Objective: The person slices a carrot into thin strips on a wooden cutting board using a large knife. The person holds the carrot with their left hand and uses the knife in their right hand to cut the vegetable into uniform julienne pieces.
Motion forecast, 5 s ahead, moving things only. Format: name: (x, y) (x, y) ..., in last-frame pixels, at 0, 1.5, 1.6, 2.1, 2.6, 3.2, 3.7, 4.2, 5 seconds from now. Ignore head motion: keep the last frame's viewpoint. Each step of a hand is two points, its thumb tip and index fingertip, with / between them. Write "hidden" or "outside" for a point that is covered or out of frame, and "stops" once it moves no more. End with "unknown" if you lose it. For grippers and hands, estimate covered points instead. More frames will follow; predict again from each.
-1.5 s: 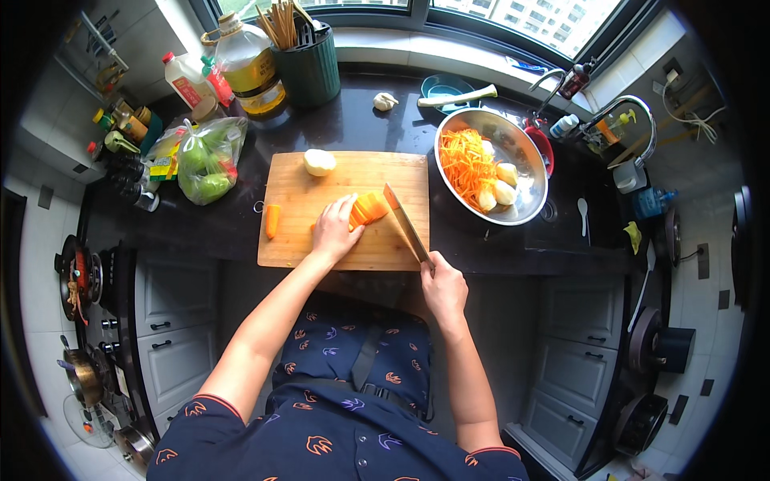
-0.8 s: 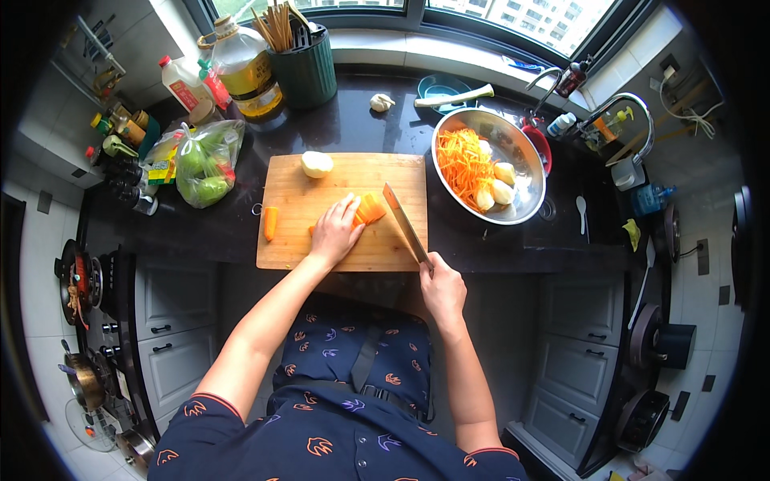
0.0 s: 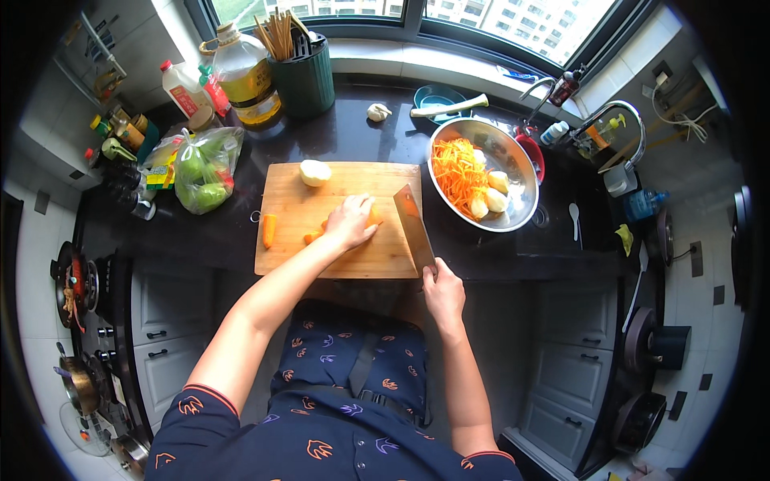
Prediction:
large kitchen knife: (415, 232) (379, 223) (378, 218) (375, 218) (373, 213) stops
stack of carrot slices: (355, 221) (347, 235) stops
left hand: (376, 228)/(371, 199) (358, 223)/(368, 218) (358, 223)/(368, 219) (358, 223)/(368, 219) (359, 224)/(363, 220) stops
right hand: (428, 267)/(430, 268) (405, 265)/(404, 257) (404, 260)/(404, 254) (399, 257)/(399, 253) (399, 256)/(399, 252) (400, 255)/(400, 255) (399, 253)/(400, 250) (399, 256)/(399, 245) (400, 254)/(399, 252)

